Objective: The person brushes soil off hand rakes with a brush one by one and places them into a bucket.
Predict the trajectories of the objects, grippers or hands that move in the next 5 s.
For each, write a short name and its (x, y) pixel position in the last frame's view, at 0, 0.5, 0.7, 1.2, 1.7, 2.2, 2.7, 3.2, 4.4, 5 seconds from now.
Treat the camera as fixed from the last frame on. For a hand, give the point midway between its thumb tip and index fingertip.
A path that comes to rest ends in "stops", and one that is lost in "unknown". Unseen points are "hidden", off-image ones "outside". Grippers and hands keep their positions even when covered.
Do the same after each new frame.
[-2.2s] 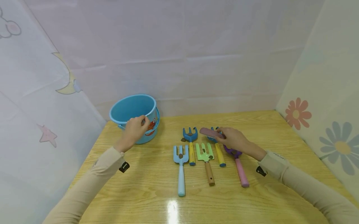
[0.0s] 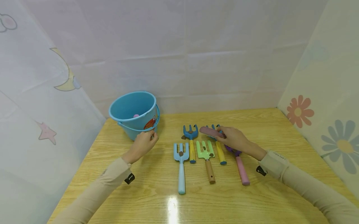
light blue hand rake: (182, 167) (182, 167) (182, 167) (182, 167) (182, 167) (182, 167) (182, 167) (181, 167) (179, 165) (175, 161)
left hand: (158, 138) (160, 143) (163, 147) (170, 155) (175, 159) (179, 163) (181, 166) (184, 170) (182, 170) (179, 165)

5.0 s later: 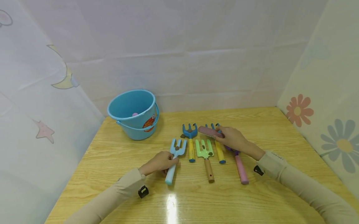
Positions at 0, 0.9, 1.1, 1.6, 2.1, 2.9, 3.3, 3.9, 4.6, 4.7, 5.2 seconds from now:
pink brush: (211, 132) (211, 133) (211, 133) (210, 133) (207, 134) (202, 135) (198, 135) (191, 136) (187, 139) stops
light blue hand rake: (174, 161) (172, 159) (173, 158) (171, 156) (170, 154) stops
left hand: (178, 164) (177, 162) (178, 160) (177, 159) (177, 157) stops
right hand: (219, 134) (219, 136) (218, 136) (217, 137) (215, 137) (210, 137) (205, 138) (199, 140) (197, 144) stops

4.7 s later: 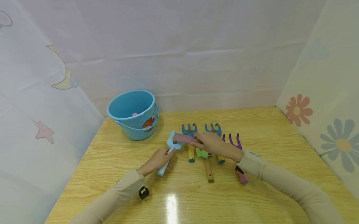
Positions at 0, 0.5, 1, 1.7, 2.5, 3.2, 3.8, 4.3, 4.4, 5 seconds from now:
pink brush: (186, 139) (186, 137) (186, 137) (186, 138) (189, 136) (193, 134) (197, 135) (200, 135) (200, 135) (204, 136)
right hand: (197, 145) (196, 143) (196, 143) (196, 143) (199, 141) (202, 138) (207, 139) (210, 139) (210, 139) (213, 141)

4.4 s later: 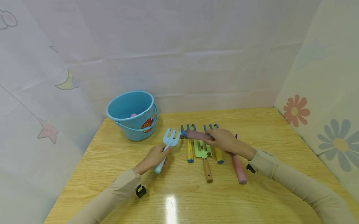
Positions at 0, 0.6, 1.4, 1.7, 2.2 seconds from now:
light blue hand rake: (165, 151) (166, 148) (166, 145) (166, 143) (166, 137)
left hand: (174, 152) (173, 150) (171, 147) (171, 146) (170, 141)

